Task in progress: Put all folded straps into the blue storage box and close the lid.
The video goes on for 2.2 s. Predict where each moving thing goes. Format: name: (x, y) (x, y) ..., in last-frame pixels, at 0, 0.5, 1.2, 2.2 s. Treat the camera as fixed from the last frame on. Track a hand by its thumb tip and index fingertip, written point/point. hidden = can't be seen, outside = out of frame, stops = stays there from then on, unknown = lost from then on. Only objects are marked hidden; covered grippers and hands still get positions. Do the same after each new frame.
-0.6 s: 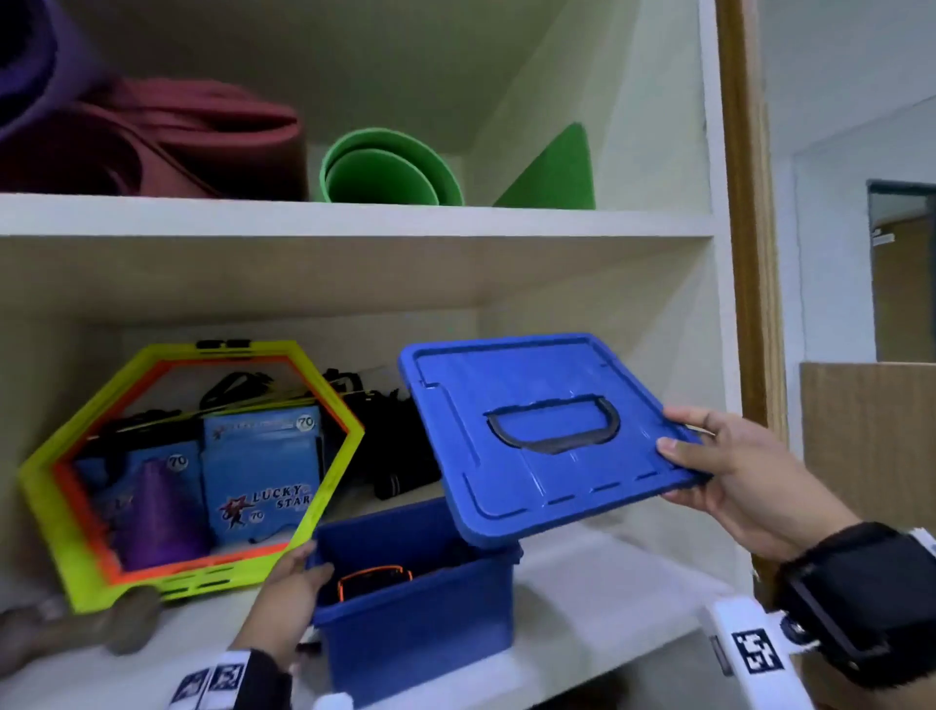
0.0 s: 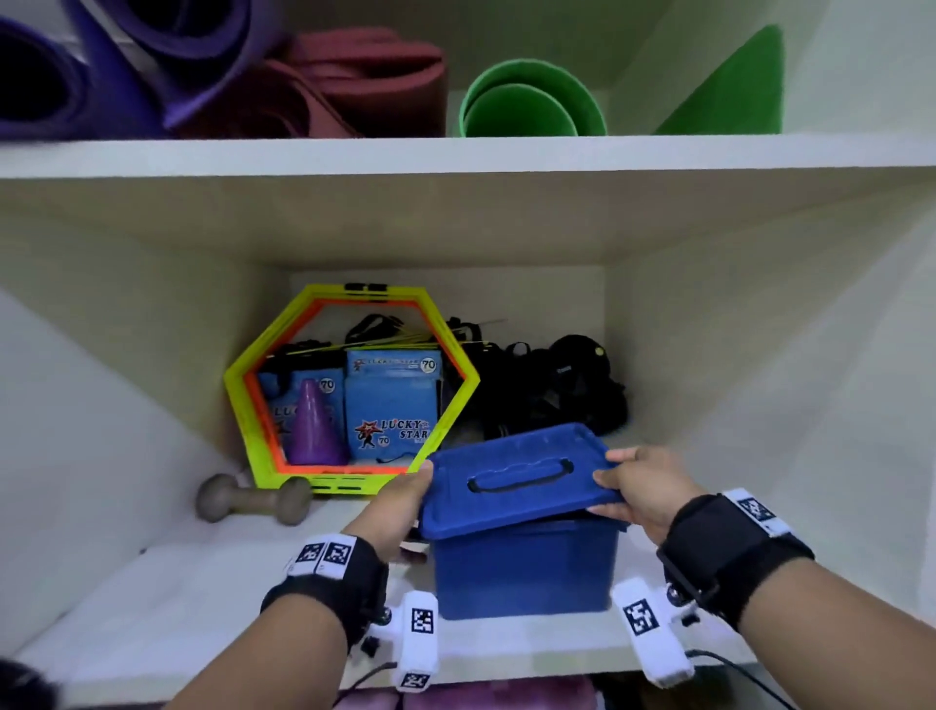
blue plastic box lid with handle: (518, 477) (521, 490) stops
left hand: (429, 458)/(448, 481) (435, 478)/(428, 487) (432, 498)/(423, 493) (446, 496)/(436, 484)
right hand: (596, 480)/(603, 461) (613, 476)/(624, 494) (610, 489)/(598, 487) (597, 496)/(605, 486)

